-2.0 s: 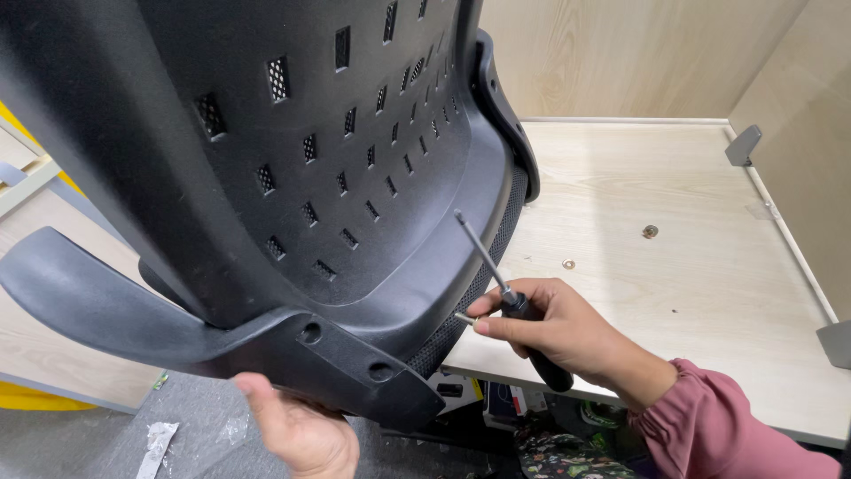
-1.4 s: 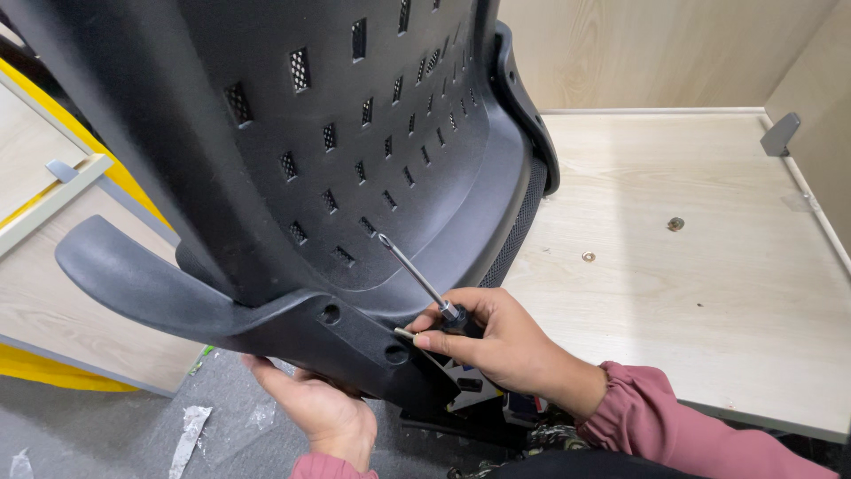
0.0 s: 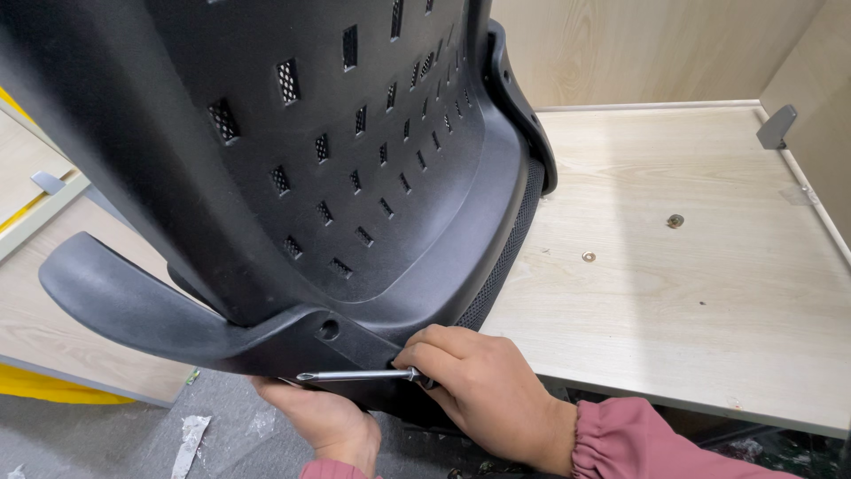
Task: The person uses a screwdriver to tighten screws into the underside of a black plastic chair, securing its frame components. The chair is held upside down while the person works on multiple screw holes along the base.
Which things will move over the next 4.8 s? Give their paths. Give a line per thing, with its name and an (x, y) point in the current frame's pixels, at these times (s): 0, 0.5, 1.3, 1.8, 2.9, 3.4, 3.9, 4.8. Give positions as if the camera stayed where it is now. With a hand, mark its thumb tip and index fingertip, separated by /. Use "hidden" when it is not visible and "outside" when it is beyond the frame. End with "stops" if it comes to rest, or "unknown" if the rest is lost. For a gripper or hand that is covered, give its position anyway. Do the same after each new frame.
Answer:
black-handled screwdriver: (410, 375) (407, 381) (429, 339) (427, 341) (483, 407) (478, 432) (495, 451) (486, 425)
left hand: (254, 377)/(270, 338) (260, 371)/(270, 335) (261, 377)/(288, 338) (387, 369)/(320, 359) (377, 369)/(319, 348) (373, 370)/(313, 351) (387, 361)/(329, 370) (407, 364)/(434, 376)
right hand: (420, 386)/(403, 362) (423, 386)/(397, 368) (392, 370)/(413, 359) (398, 370)/(412, 355) (510, 443)/(461, 387) (485, 460)/(457, 404) (496, 423)/(453, 426) outside/(500, 415)

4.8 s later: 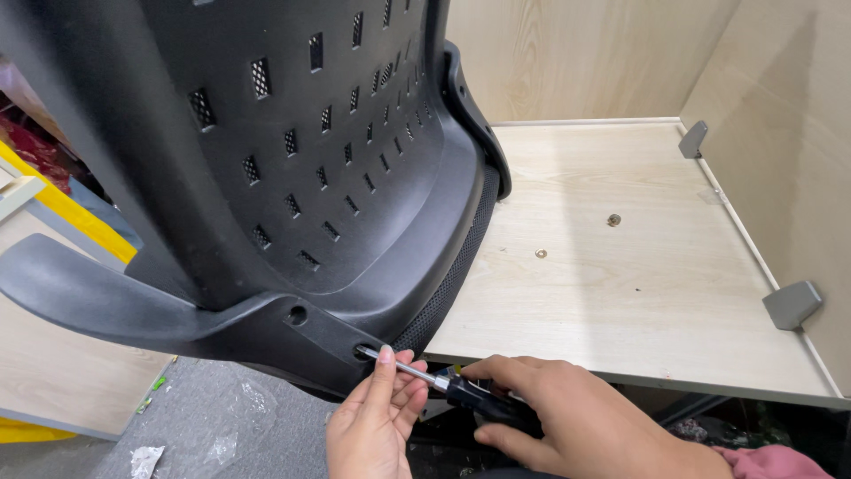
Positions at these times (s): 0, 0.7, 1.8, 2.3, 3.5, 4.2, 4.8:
black-handled screwdriver: (459, 391) (456, 408) (464, 386) (466, 365) (493, 354) (470, 384) (464, 384)
left hand: (383, 347)/(409, 359) (281, 356)/(302, 350) (281, 322)/(307, 331) (299, 328)/(304, 326) (348, 345)/(292, 326) (332, 332)/(320, 322) (330, 331)/(318, 322)
right hand: (485, 440)/(471, 383) (489, 474)/(480, 429) (491, 367)/(472, 394) (506, 399)/(474, 355) (527, 373)/(501, 350) (504, 414)/(473, 372) (494, 417)/(469, 370)

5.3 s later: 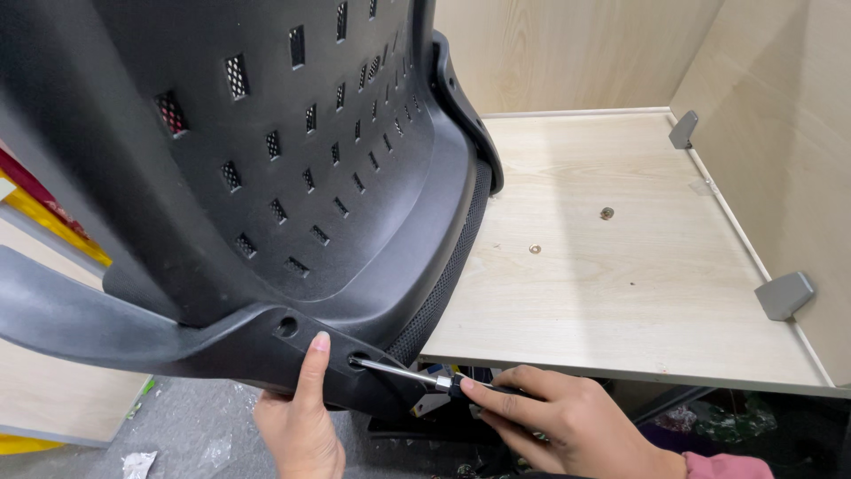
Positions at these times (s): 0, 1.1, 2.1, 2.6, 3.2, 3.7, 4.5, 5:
black-handled screwdriver: (452, 386) (458, 408) (467, 392) (465, 391) (458, 397) (457, 410) (450, 384) (459, 410)
right hand: (490, 424)/(460, 384) (498, 414)/(481, 423) (491, 432)/(509, 405) (518, 378)/(494, 424) (486, 444)/(465, 382) (495, 458)/(496, 426) (494, 442)/(477, 388) (501, 459)/(492, 421)

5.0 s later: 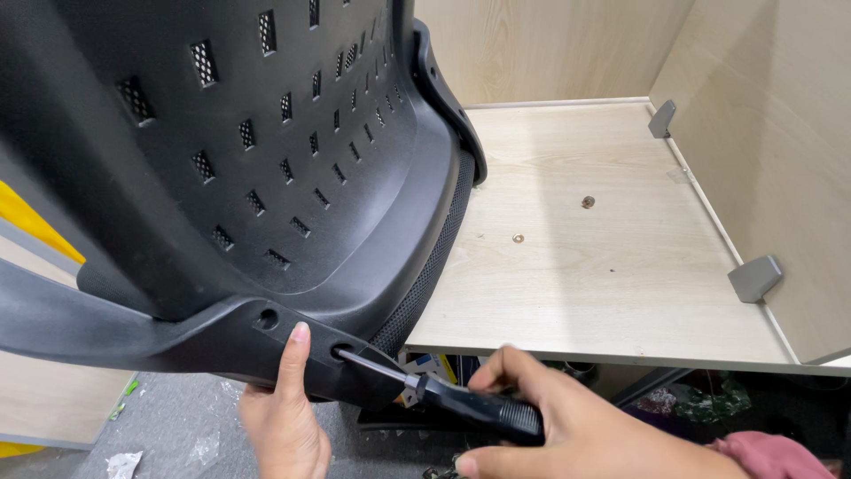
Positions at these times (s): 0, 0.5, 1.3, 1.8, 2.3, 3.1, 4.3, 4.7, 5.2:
black-handled screwdriver: (439, 394) (445, 387) (445, 361) (432, 375) (444, 387) (436, 376) (433, 381) (432, 397) (429, 381)
right hand: (479, 440)/(473, 404) (466, 384)/(460, 400) (460, 369)/(452, 367) (485, 433)/(415, 374) (465, 356)/(441, 383) (473, 388)/(459, 404) (466, 415)/(447, 366) (464, 393)/(420, 402) (454, 410)/(449, 371)

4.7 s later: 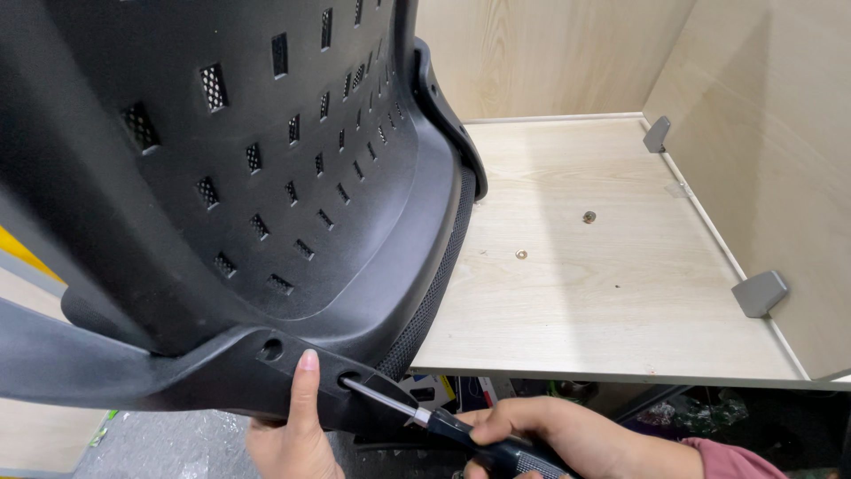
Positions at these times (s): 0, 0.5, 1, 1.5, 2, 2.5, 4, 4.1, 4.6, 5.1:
black plastic office chair: (259, 194) (260, 199) (256, 199) (250, 204) (260, 200) (253, 200) (253, 203) (251, 202) (245, 195) (237, 184)
black-handled screwdriver: (447, 427) (441, 409) (441, 430) (436, 425) (444, 418) (443, 415) (500, 178) (500, 177) (507, 151) (506, 173)
left hand: (312, 359)/(294, 346) (311, 365)/(300, 355) (316, 365)/(295, 351) (306, 362)/(289, 350) (310, 361)/(292, 348) (308, 361)/(292, 350) (294, 424)/(278, 372) (290, 421)/(275, 370) (248, 420)/(243, 382) (224, 425)/(203, 389)
right hand: (481, 423)/(434, 432) (469, 440)/(461, 398) (474, 386)/(475, 457) (456, 450)/(440, 414) (469, 466)/(448, 407) (468, 417)/(445, 444) (490, 189)/(484, 191) (489, 192)/(481, 187) (487, 171)/(487, 177) (486, 189)/(498, 200)

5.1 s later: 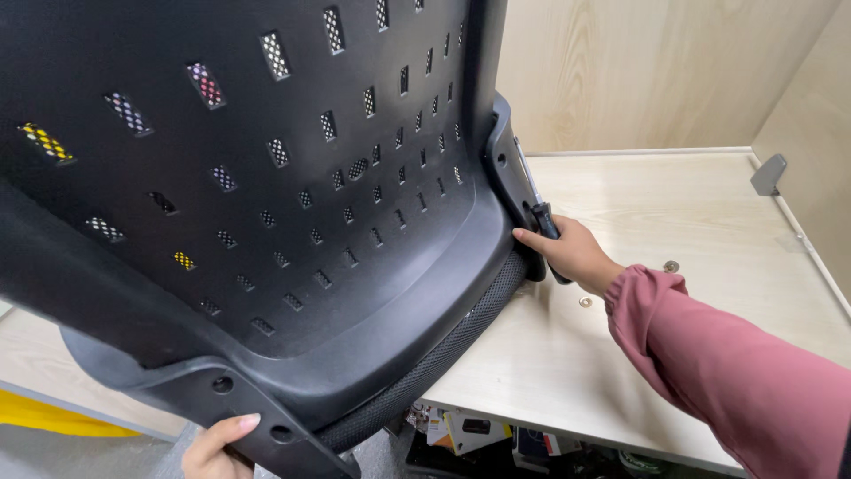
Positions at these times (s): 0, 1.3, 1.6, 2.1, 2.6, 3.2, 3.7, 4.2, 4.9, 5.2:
black plastic office chair: (279, 213) (321, 168) (302, 172) (291, 153) (286, 162) (285, 167) (285, 168) (286, 174) (324, 161) (331, 157)
black-handled screwdriver: (543, 217) (539, 243) (540, 223) (530, 99) (510, 106) (513, 100) (515, 103) (514, 106) (626, 156) (679, 233)
left hand: (246, 422)/(236, 386) (494, 249)/(512, 246) (500, 261)/(515, 265) (501, 284)/(480, 219) (501, 291)/(475, 228) (500, 275)/(511, 278) (482, 279)/(508, 282) (496, 269)/(507, 276) (465, 254)/(518, 280) (468, 249)/(521, 275)
right hand: (518, 233)/(533, 243) (521, 257)/(528, 257) (526, 241)/(528, 245) (501, 128)/(499, 101) (484, 143)/(490, 116) (486, 141)/(501, 116) (486, 141)/(501, 119) (483, 138)/(502, 125) (601, 159)/(595, 168) (656, 242)/(660, 253)

